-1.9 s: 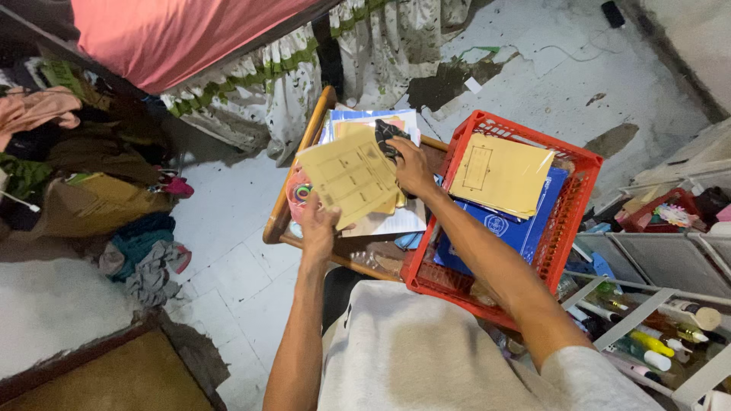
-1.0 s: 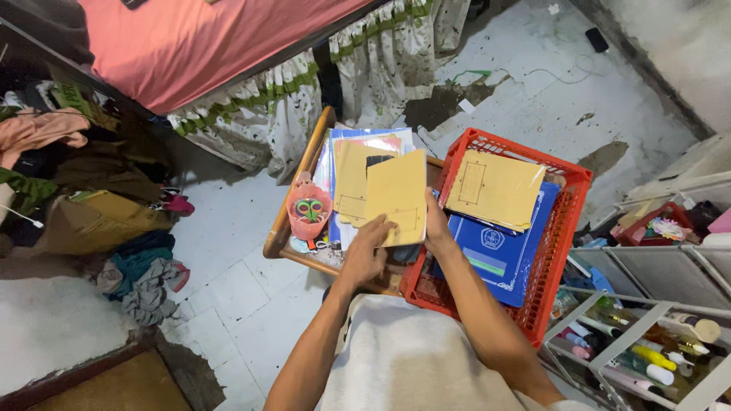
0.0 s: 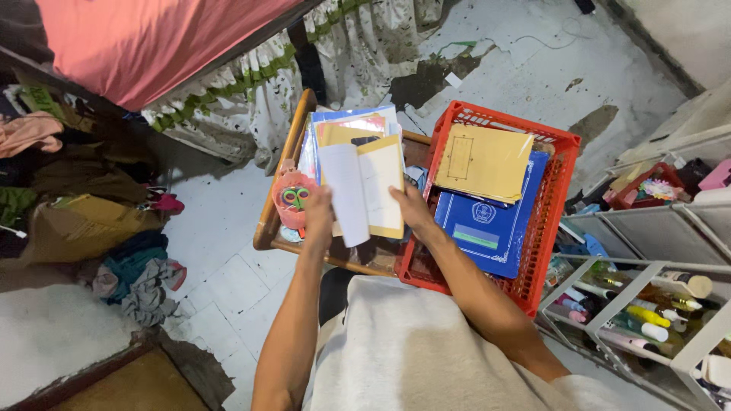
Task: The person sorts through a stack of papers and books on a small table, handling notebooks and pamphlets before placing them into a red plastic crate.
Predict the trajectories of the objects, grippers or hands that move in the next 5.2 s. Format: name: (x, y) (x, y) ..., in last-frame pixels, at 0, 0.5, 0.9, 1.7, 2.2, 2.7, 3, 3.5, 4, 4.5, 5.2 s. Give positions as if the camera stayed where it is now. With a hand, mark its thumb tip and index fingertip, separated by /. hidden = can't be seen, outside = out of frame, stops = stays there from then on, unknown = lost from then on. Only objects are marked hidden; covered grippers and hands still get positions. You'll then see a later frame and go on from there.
tan notebook: (363, 191) (354, 180) (353, 179) (381, 182) (406, 192) (493, 167) (491, 160) (492, 160) (487, 164) stops
tan notebook with pink edge: (340, 135) (340, 135) (340, 135) (340, 135) (340, 135) (340, 135) (340, 135) (340, 135) (340, 135) (340, 135) (348, 170)
dark plaid cloth: (365, 140) (365, 140) (365, 140) (365, 140) (365, 140) (365, 140) (365, 140) (365, 140) (365, 140) (372, 167) (377, 178)
left hand: (328, 188)/(334, 191) (282, 176)/(302, 168) (276, 177)/(284, 182) (331, 183)/(325, 181) (352, 196)/(353, 179) (348, 207)/(354, 197) (357, 222)/(362, 214) (358, 225)/(362, 218) (338, 216)/(331, 201) (343, 211)/(320, 193) (334, 200)/(332, 199)
right hand: (388, 187)/(383, 177) (419, 178)/(408, 168) (423, 177)/(413, 163) (410, 187)/(397, 181) (438, 201)/(431, 187) (479, 191)/(474, 186) (477, 187)/(473, 187) (478, 189)/(474, 189) (480, 188)/(472, 209) (382, 197)/(380, 174) (379, 190)/(370, 174)

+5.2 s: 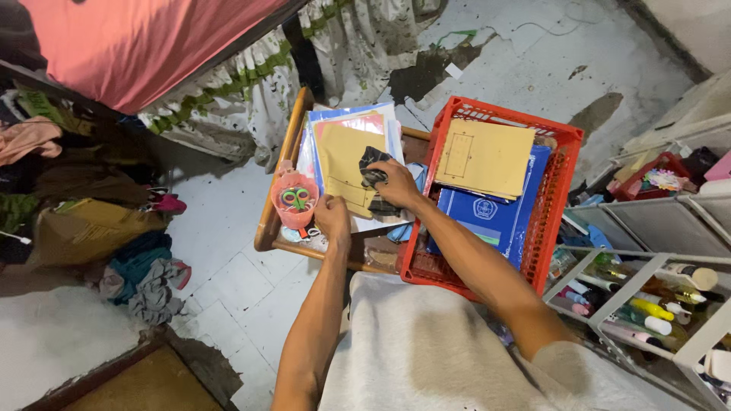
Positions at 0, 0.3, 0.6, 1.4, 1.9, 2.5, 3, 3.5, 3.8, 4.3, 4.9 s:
tan notebook with pink edge: (347, 167) (351, 162) (352, 161) (359, 155) (358, 159) (352, 161) (355, 153) (356, 168) (351, 169) (356, 168) (357, 160)
dark plaid cloth: (377, 175) (391, 174) (395, 185) (400, 173) (408, 178) (391, 161) (347, 159) (364, 134) (361, 175) (347, 141) (336, 170)
left hand: (335, 196)/(333, 195) (336, 190)/(331, 182) (334, 184)/(328, 172) (347, 178)/(333, 173) (345, 197)/(347, 189) (339, 195)/(341, 192) (351, 207)/(345, 190) (345, 195)/(353, 191) (318, 196)/(343, 192) (341, 196)/(345, 191) (336, 196)/(343, 192)
right hand: (380, 186)/(371, 170) (395, 182)/(391, 161) (400, 197)/(398, 177) (398, 203)/(396, 184) (407, 185)/(403, 178) (393, 143)/(393, 151) (350, 195)/(338, 182) (369, 170)/(359, 156) (370, 204)/(356, 192) (355, 166)/(349, 144) (351, 181)/(342, 171)

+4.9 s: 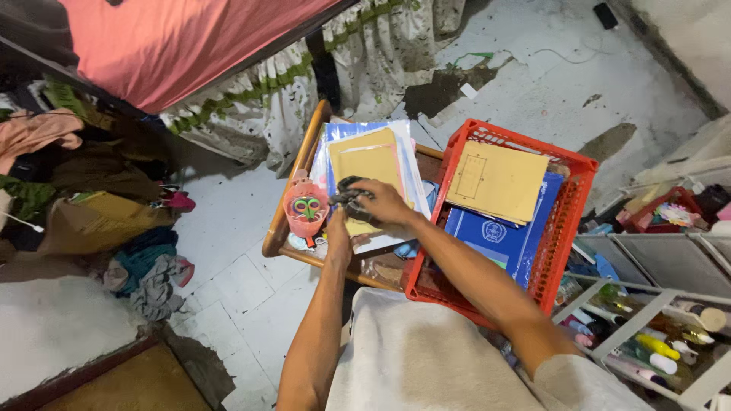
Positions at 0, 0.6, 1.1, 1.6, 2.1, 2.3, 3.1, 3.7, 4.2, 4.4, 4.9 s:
tan notebook with pink edge: (368, 177) (370, 186) (358, 202) (328, 185) (361, 215) (365, 208) (366, 187) (373, 193) (360, 175) stops
dark plaid cloth: (352, 199) (382, 178) (387, 147) (357, 200) (396, 170) (412, 173) (412, 174) (357, 192) (382, 144) (351, 178) (368, 158)
left hand: (345, 211)/(352, 207) (360, 205)/(362, 201) (341, 230)/(342, 220) (347, 197)/(348, 179) (375, 238)/(396, 228) (360, 214)/(392, 227) (354, 217)/(353, 198) (357, 221)/(355, 205) (350, 215)/(345, 198) stops
right hand: (361, 198)/(353, 187) (378, 176)/(384, 158) (391, 139)/(393, 126) (361, 202)/(364, 183) (389, 176)/(386, 145) (403, 175)/(407, 144) (407, 172)/(420, 151) (366, 194)/(354, 176) (391, 151)/(388, 127) (367, 188)/(354, 166) (371, 171)/(361, 146)

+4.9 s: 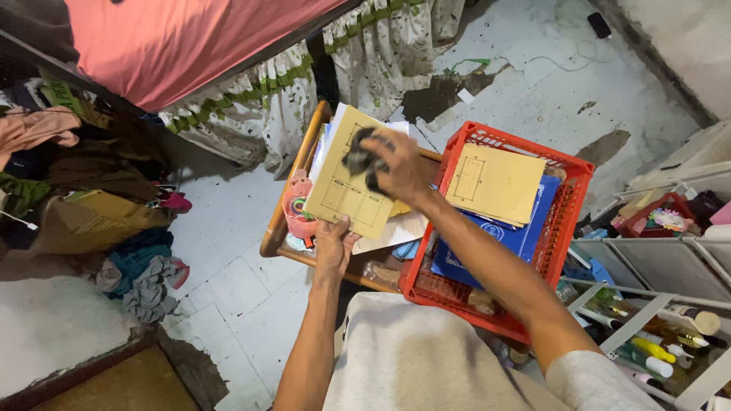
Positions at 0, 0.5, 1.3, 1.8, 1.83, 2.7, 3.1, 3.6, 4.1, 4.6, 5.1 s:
tan notebook with pink edge: (355, 172) (360, 165) (332, 156) (330, 147) (330, 147) (326, 147) (369, 189) (384, 186) (374, 206) (352, 220) (382, 207)
dark plaid cloth: (367, 159) (314, 206) (401, 167) (401, 192) (401, 195) (397, 209) (402, 231) (447, 236) (449, 240) (440, 246) (445, 250)
left hand: (346, 217)/(340, 200) (350, 219)/(342, 202) (328, 212)/(322, 195) (325, 207)/(319, 190) (325, 207)/(319, 191) (322, 205)/(317, 193) (345, 227)/(356, 202) (325, 231)/(324, 199) (338, 223)/(342, 193) (349, 215)/(355, 189) (356, 215)/(362, 190)
right hand: (370, 172)/(361, 148) (329, 209)/(307, 194) (398, 154)/(401, 149) (403, 175)/(393, 185) (402, 175)/(391, 186) (391, 187)/(382, 184) (385, 185)/(376, 191) (413, 201)/(408, 169) (414, 194)/(411, 202) (413, 203)/(400, 202) (420, 198)/(411, 195)

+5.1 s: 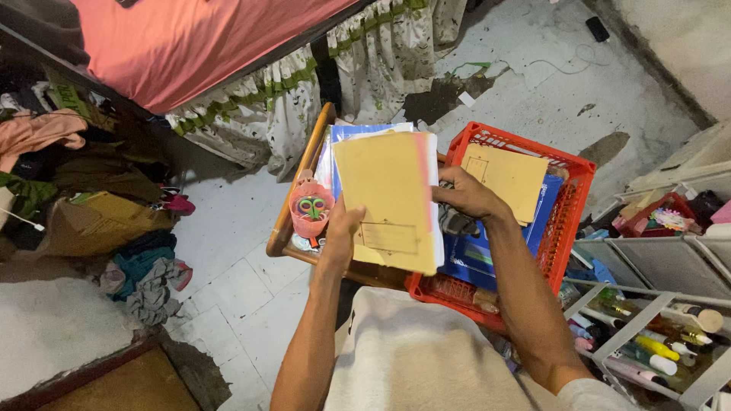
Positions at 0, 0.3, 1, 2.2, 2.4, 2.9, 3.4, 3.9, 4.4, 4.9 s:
tan notebook with pink edge: (386, 201) (370, 203) (387, 214) (348, 201) (316, 187) (320, 184) (362, 190) (498, 187) (503, 180) (497, 179)
dark plaid cloth: (458, 219) (440, 188) (373, 160) (393, 205) (406, 184) (391, 180) (477, 169) stops
left hand: (361, 208)/(367, 184) (349, 213)/(341, 191) (377, 242)/(361, 200) (315, 208)/(307, 190) (281, 203)/(281, 186) (287, 203)/(285, 186) (337, 198)/(333, 181) (354, 193)/(361, 180) (357, 213)/(364, 204) (363, 226)/(370, 220)
right hand: (424, 192)/(416, 189) (443, 157)/(441, 160) (384, 174)/(382, 148) (403, 208)/(396, 192) (413, 186)/(408, 170) (392, 183)/(385, 171) (387, 202)/(391, 174) (496, 215)/(506, 201) (484, 195)/(483, 195) (477, 199)/(471, 218)

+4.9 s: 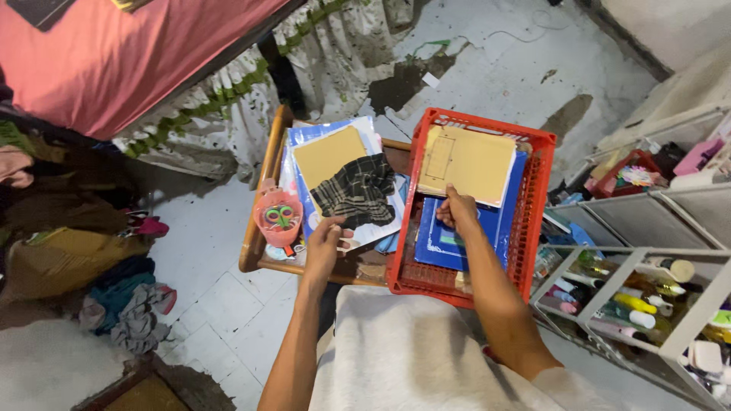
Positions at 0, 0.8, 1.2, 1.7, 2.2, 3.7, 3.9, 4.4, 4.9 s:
tan notebook: (329, 160) (329, 160) (333, 175) (325, 177) (318, 186) (338, 200) (335, 209) (326, 206) (309, 191)
dark plaid cloth: (356, 191) (346, 186) (389, 164) (374, 191) (375, 181) (371, 194) (338, 205) (324, 204) (312, 200)
left hand: (337, 229)/(344, 222) (332, 227)/(334, 222) (336, 217)/(314, 210) (337, 211)/(319, 211) (319, 225)/(308, 220) (330, 230)/(320, 213) (326, 232)/(323, 219) (326, 238)/(316, 214) (321, 230)/(308, 202)
right hand: (450, 186)/(446, 206) (364, 190)/(362, 178) (392, 154)/(389, 144) (376, 180)/(371, 172) (376, 170)/(373, 158) (367, 175)/(365, 173) (329, 198)/(340, 183) (330, 210)/(310, 195) (313, 209)/(302, 187)

